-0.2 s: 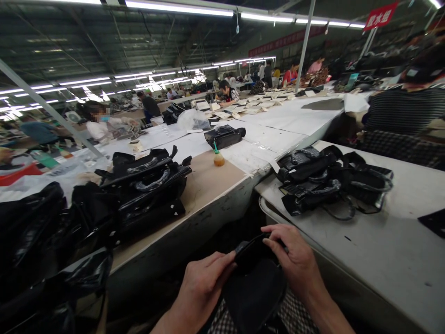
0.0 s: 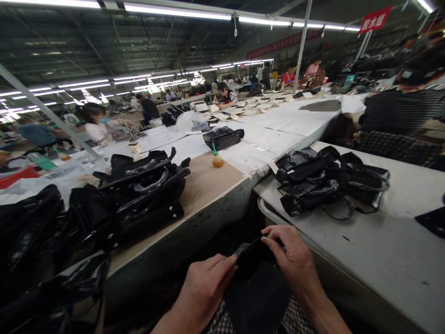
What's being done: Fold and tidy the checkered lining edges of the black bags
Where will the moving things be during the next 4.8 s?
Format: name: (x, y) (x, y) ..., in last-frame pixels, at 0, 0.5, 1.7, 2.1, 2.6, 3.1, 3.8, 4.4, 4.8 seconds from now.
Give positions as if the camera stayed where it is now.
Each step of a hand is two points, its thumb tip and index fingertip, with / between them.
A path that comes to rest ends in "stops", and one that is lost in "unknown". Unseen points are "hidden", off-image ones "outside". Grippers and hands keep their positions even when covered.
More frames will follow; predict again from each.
black handbag with white inner label: (256, 288) (262, 295) (259, 298) (264, 284) (277, 275) (270, 288) (262, 283) (258, 294) (267, 297)
left hand: (233, 270)/(240, 261) (249, 259)/(245, 255) (238, 275)/(235, 283) (250, 267)/(249, 239) (255, 269)/(254, 235) (251, 268)/(252, 228) (244, 259)/(249, 223) (237, 259)/(256, 249) (255, 259)/(259, 259)
right hand: (268, 237)/(269, 246) (265, 236)/(268, 245) (264, 235)/(267, 243) (266, 234)/(268, 239) (257, 239)/(265, 239) (252, 257)/(265, 255) (263, 304)/(277, 309) (285, 307)/(280, 273) (295, 317)/(289, 262)

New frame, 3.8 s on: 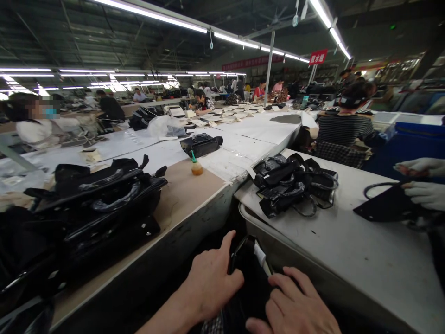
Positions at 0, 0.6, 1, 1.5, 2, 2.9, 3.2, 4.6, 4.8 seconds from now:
black handbag with white inner label: (250, 292) (248, 305) (257, 306) (258, 306) (261, 314) (263, 315) (262, 312) (267, 318) (267, 317)
left hand: (232, 271)/(234, 232) (225, 273)/(242, 257) (243, 268)/(247, 268) (249, 272)/(254, 289) (260, 270)/(257, 278) (265, 272)/(256, 278) (269, 270)/(265, 270) (272, 266)/(274, 270) (273, 267)/(274, 270)
right hand: (253, 314)/(266, 316) (273, 311)/(267, 277) (283, 318)/(273, 265) (288, 299)/(278, 267) (283, 298)/(271, 271) (277, 296)/(268, 266) (288, 291)/(274, 269) (292, 284)/(284, 297) (293, 283)/(287, 302)

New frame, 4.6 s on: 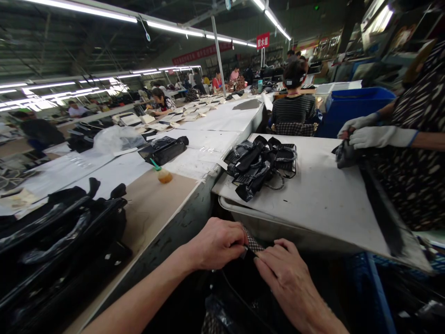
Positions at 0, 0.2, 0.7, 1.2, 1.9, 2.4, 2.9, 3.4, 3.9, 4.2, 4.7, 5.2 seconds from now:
black handbag with white inner label: (242, 297) (242, 296) (236, 288) (237, 283) (240, 279) (240, 282) (240, 287) (238, 293) (241, 282) (237, 277) (228, 287) (226, 283)
left hand: (241, 248)/(244, 251) (242, 249)/(244, 251) (230, 255)/(232, 253) (226, 241)/(228, 249) (230, 236)/(233, 243) (230, 241)/(232, 248) (231, 237)/(232, 244) (228, 242)/(227, 248) (230, 238)/(233, 245) (228, 240)/(229, 241) (220, 243)/(225, 250) (222, 241)/(224, 248)
right hand: (261, 257)/(256, 271) (261, 256)/(259, 274) (247, 249)/(237, 245) (248, 249)/(234, 240) (247, 250)/(236, 245) (247, 251)/(235, 245) (245, 251)/(236, 254) (249, 257)/(249, 268) (242, 249)/(243, 251) (240, 239)/(235, 247) (235, 242)/(231, 252) (235, 243)/(232, 253)

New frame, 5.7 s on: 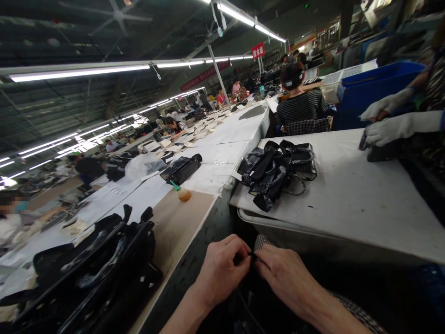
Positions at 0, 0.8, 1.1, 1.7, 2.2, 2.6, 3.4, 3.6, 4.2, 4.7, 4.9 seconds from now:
black handbag with white inner label: (254, 304) (262, 314) (267, 315) (258, 314) (254, 306) (250, 307) (257, 306) (258, 306) (254, 313) (254, 317) (253, 318)
left hand: (244, 257)/(245, 265) (252, 268)/(240, 246) (243, 294)/(235, 266) (238, 283)/(230, 276) (235, 282)/(231, 278) (232, 277)/(231, 274) (235, 271)/(242, 275) (237, 271)/(244, 275) (234, 278)/(242, 280) (234, 283)/(248, 276) (232, 283)/(241, 277)
right hand: (259, 260)/(259, 272) (251, 260)/(237, 250) (252, 253)/(242, 250) (264, 259)/(252, 251) (257, 256)/(254, 259) (251, 255)/(252, 264) (256, 255)/(251, 258) (257, 254)/(255, 260) (250, 266)/(248, 273) (250, 269)/(243, 271) (248, 268)/(242, 274)

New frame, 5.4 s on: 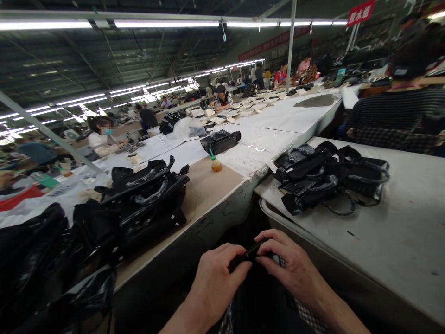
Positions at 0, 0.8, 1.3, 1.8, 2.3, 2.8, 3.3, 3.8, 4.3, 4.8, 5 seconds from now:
black handbag with white inner label: (259, 299) (257, 299) (260, 274) (261, 273) (265, 290) (272, 292) (271, 288) (268, 291) (269, 291) (267, 285) (265, 286)
left hand: (246, 264)/(251, 264) (248, 260)/(253, 265) (261, 268)/(251, 262) (260, 263)/(252, 265) (259, 255)/(253, 265) (265, 257)/(258, 265) (268, 256)/(262, 261) (265, 258)/(258, 265) (265, 250)/(267, 259) (264, 248)/(269, 254) (264, 247)/(267, 252)
right hand: (262, 257)/(261, 262) (263, 249)/(261, 256) (264, 257)/(261, 265) (264, 258)/(260, 263) (279, 263)/(283, 257) (286, 253)/(284, 260) (286, 249)/(283, 258) (279, 252)/(287, 251) (280, 252)/(284, 252) (282, 251)/(271, 242) (282, 249)/(270, 241)

